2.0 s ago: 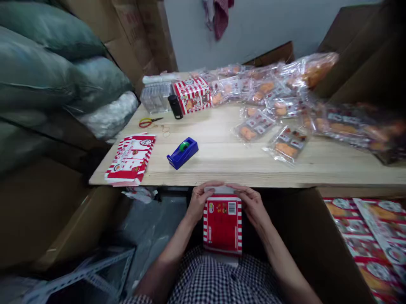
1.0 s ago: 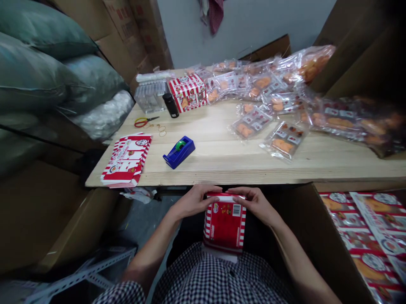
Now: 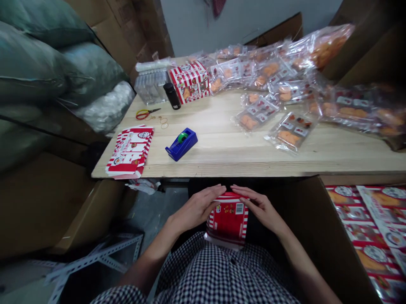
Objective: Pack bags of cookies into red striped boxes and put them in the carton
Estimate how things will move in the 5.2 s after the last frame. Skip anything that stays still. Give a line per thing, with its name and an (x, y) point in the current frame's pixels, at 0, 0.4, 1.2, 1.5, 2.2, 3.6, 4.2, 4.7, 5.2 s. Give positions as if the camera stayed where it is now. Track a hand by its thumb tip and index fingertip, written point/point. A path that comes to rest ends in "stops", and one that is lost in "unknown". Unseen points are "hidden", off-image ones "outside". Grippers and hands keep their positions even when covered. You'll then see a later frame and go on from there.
red striped cookie box: (227, 220) (226, 218) (229, 218) (227, 212) (228, 188) (220, 152) (219, 149) (213, 154) (221, 159)
clear bag of cookies: (256, 114) (256, 114) (256, 114) (256, 114) (256, 114) (256, 105) (267, 98) (153, 169) (163, 185)
left hand: (219, 205)/(229, 189) (207, 188)/(211, 174) (166, 147)/(169, 151) (167, 156)/(166, 159) (225, 185)/(207, 165) (210, 147)/(209, 142) (217, 140)/(194, 119) (154, 179)/(150, 172) (164, 191)/(165, 188)
right hand: (243, 199)/(234, 191) (234, 198)/(228, 194) (239, 200)/(234, 194) (241, 195)/(236, 188) (235, 195)/(233, 185) (246, 127)/(244, 120) (301, 104)/(300, 110) (221, 164)/(215, 133) (220, 174)/(204, 148)

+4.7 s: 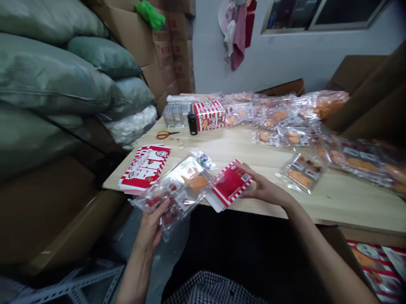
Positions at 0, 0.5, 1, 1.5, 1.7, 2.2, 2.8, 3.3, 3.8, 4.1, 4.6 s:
red striped cookie box: (230, 184) (234, 189) (242, 201) (244, 204) (243, 208) (243, 209) (242, 206) (232, 230) (243, 243) (239, 251) (232, 264)
clear bag of cookies: (176, 191) (179, 208) (196, 220) (196, 213) (192, 215) (189, 213) (199, 203) (204, 219) (236, 210) (240, 220) (236, 232)
left hand: (172, 201)/(168, 192) (177, 216)/(175, 211) (190, 223)/(190, 214) (191, 217)/(191, 212) (186, 218)/(187, 210) (187, 215)/(189, 209) (201, 199)/(198, 193) (216, 226)/(223, 220) (228, 231)/(234, 215) (224, 223)/(234, 220) (227, 228)/(228, 225)
right hand: (238, 195)/(234, 165) (231, 205)/(218, 175) (240, 223)/(223, 187) (236, 224)/(223, 187) (235, 228)/(222, 191) (234, 228)/(222, 192) (233, 223)/(226, 188) (219, 241)/(222, 201) (238, 241)/(272, 210) (262, 219)/(252, 218) (245, 232)/(243, 227)

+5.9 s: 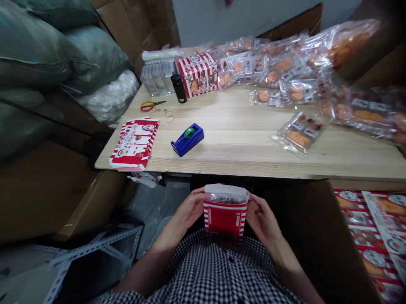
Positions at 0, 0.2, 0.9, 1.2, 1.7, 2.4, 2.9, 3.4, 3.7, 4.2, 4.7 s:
left hand: (214, 198)/(213, 191) (215, 196)/(214, 192) (216, 202)/(226, 195) (217, 201)/(225, 196) (221, 198)/(228, 195) (221, 193)/(229, 189) (219, 211)/(229, 196) (217, 204)/(226, 197) (221, 201)/(230, 195) (181, 141)/(178, 145) (175, 148)/(176, 150)
right hand: (250, 195)/(240, 191) (248, 196)/(238, 186) (249, 203)/(242, 200) (243, 207)/(240, 202) (241, 199)/(242, 204) (235, 194)/(231, 193) (239, 202)/(230, 196) (242, 208)/(230, 196) (235, 202)/(227, 196) stops

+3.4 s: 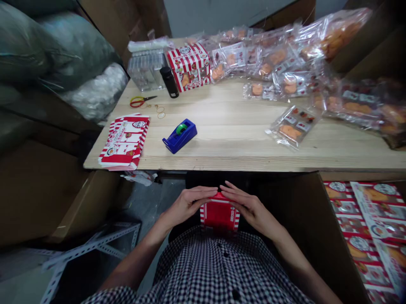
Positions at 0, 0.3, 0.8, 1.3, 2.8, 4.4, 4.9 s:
red striped cookie box: (219, 213) (220, 216) (221, 213) (221, 215) (241, 181) hidden hidden
left hand: (209, 200)/(218, 192) (213, 197)/(222, 191) (171, 137)/(168, 142) (165, 145)/(167, 147) (239, 185)/(235, 168) unknown
right hand: (233, 203)/(222, 191) (227, 197)/(219, 192) (228, 194)/(219, 191) (229, 196)/(222, 193) (253, 193)/(245, 183) unknown

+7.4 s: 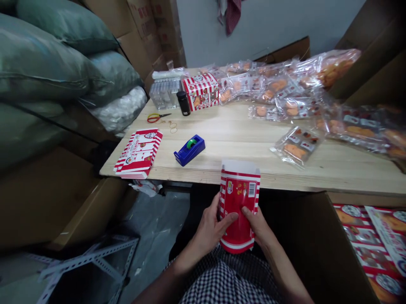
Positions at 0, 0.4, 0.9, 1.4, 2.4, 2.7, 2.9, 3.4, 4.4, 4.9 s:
red striped cookie box: (239, 207) (233, 204) (234, 212) (231, 221) (229, 220) (229, 220) (229, 223) (231, 224) (233, 228) (231, 227)
left hand: (237, 215)/(231, 195) (227, 203)/(230, 201) (220, 199)/(218, 184) (214, 191)/(217, 191) (220, 184)/(218, 180) (221, 189)/(226, 184) (221, 196)/(226, 192) (226, 199)/(232, 194) (223, 213)/(233, 199) (211, 197)/(215, 182)
right hand: (241, 206)/(235, 200) (246, 212)/(241, 194) (243, 207)/(242, 199) (244, 208)/(242, 193) (247, 190)/(247, 179) (246, 191)/(241, 187) (246, 196)/(242, 193) (243, 202)/(236, 194) (248, 211)/(238, 200) (236, 207)/(229, 203)

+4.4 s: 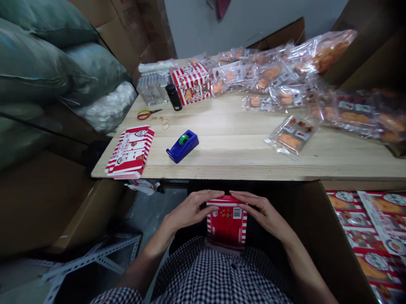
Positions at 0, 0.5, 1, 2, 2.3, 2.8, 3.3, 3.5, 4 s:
red striped cookie box: (227, 222) (225, 222) (227, 225) (223, 212) (227, 212) (227, 211) (234, 197) (234, 173) (223, 150)
left hand: (217, 208)/(227, 194) (205, 193)/(209, 178) (176, 149)/(174, 153) (202, 184)/(205, 184) (222, 198)/(225, 197) (226, 196)/(207, 178) (219, 188)/(222, 181) (220, 164)/(223, 168) (215, 143)/(213, 140)
right hand: (242, 204)/(232, 194) (231, 201)/(224, 198) (234, 206)/(227, 201) (238, 201)/(231, 196) (234, 204)/(227, 198) (233, 203)/(223, 194) (262, 175)/(257, 169) (261, 155)/(257, 151) (266, 141)/(285, 133)

